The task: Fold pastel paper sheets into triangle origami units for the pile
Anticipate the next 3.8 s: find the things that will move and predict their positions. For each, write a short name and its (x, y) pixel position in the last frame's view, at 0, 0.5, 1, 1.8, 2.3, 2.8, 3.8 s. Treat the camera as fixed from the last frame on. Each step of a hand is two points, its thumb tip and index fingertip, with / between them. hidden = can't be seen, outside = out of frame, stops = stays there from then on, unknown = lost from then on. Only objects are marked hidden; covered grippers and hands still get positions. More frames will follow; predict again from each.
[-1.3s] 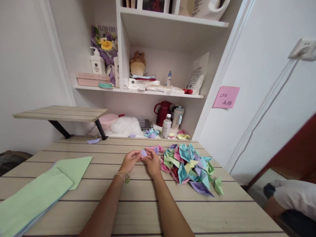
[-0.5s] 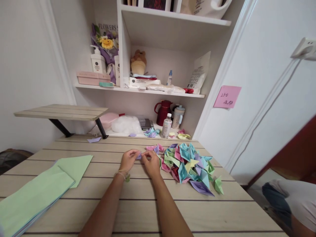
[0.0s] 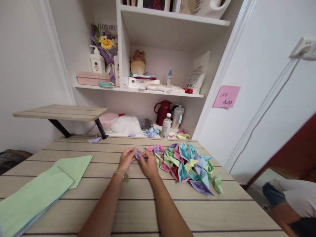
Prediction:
small purple origami piece: (138, 154) (140, 151) (142, 153) (143, 153) (138, 151) (138, 151) (149, 154)
left hand: (137, 150)/(137, 150) (141, 156)/(140, 151) (140, 154)/(139, 153) (141, 153)/(139, 152) (135, 148)/(136, 146) (135, 148)/(134, 145) (134, 151)/(133, 149)
right hand: (142, 156)/(140, 157) (144, 154)/(144, 155) (140, 156)/(144, 149) (141, 155)/(143, 152) (143, 154)/(143, 150) (143, 154)/(143, 155) (80, 179)/(75, 174)

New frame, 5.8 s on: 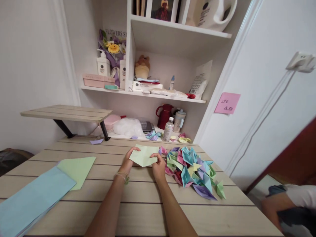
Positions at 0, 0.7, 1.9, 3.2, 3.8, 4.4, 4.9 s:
light green paper sheet: (144, 156) (145, 151) (143, 150) (148, 151) (145, 148) (146, 150) (148, 154)
left hand: (139, 155)/(138, 152) (138, 151)/(130, 149) (138, 151)/(140, 155) (142, 155)/(142, 154) (141, 152)/(141, 150) (144, 155)/(141, 146) (143, 153)/(144, 151)
right hand: (152, 162)/(151, 158) (154, 155)/(160, 149) (148, 157)/(150, 157) (150, 157)/(149, 155) (148, 156)/(148, 156) (149, 156)/(148, 155) (145, 159)/(149, 162)

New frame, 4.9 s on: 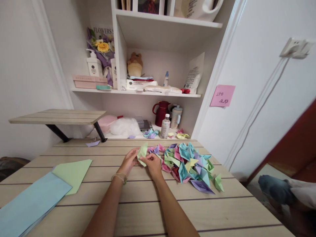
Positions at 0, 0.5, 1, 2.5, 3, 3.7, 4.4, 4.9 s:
light green paper sheet: (143, 153) (141, 156) (141, 156) (144, 162) (136, 158) (141, 157) (143, 154) (140, 154)
right hand: (141, 158)/(146, 161) (143, 156)/(146, 162) (144, 155)/(145, 152) (148, 160)/(144, 155) (138, 163)/(139, 159) (147, 155)/(148, 153) (146, 155)/(147, 150) (143, 157)/(143, 154)

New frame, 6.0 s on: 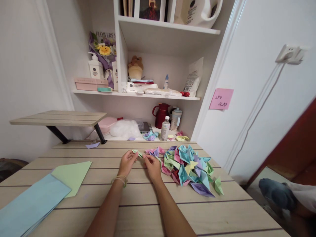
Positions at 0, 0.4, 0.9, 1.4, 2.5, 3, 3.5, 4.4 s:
light green paper sheet: (138, 153) (138, 156) (139, 160) (141, 159) (144, 158) (142, 159) (141, 158) (139, 156)
left hand: (139, 155)/(137, 154) (139, 156)/(137, 154) (140, 157)/(138, 156) (143, 162)/(142, 154) (142, 158)/(142, 155) (140, 156)/(139, 155) (137, 156)/(139, 154) (140, 157)/(140, 155)
right hand: (145, 157)/(143, 157) (144, 158)/(141, 160) (142, 162)/(141, 156) (143, 162)/(140, 155) (148, 158)/(147, 156) (146, 156)/(147, 155) (140, 162)/(142, 154) (141, 160)/(140, 157)

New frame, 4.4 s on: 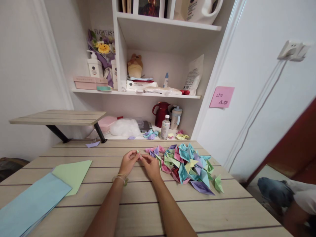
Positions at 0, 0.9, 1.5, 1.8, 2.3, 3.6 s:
right hand: (141, 158)/(139, 156) (146, 159)/(144, 154) (148, 157)/(146, 155) (143, 158)/(145, 154) (142, 160)/(146, 151) (140, 160)/(142, 158)

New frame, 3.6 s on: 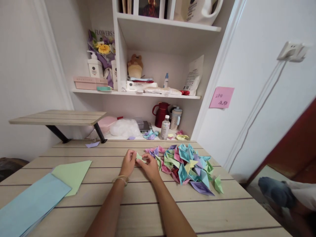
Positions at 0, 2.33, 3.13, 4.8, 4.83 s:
light blue paper sheet: (30, 205) (30, 205) (17, 212) (85, 172) (98, 173)
right hand: (140, 160)/(141, 158) (79, 187)/(72, 180) (52, 206)/(55, 213) (108, 177)/(106, 174) (115, 177)/(112, 173)

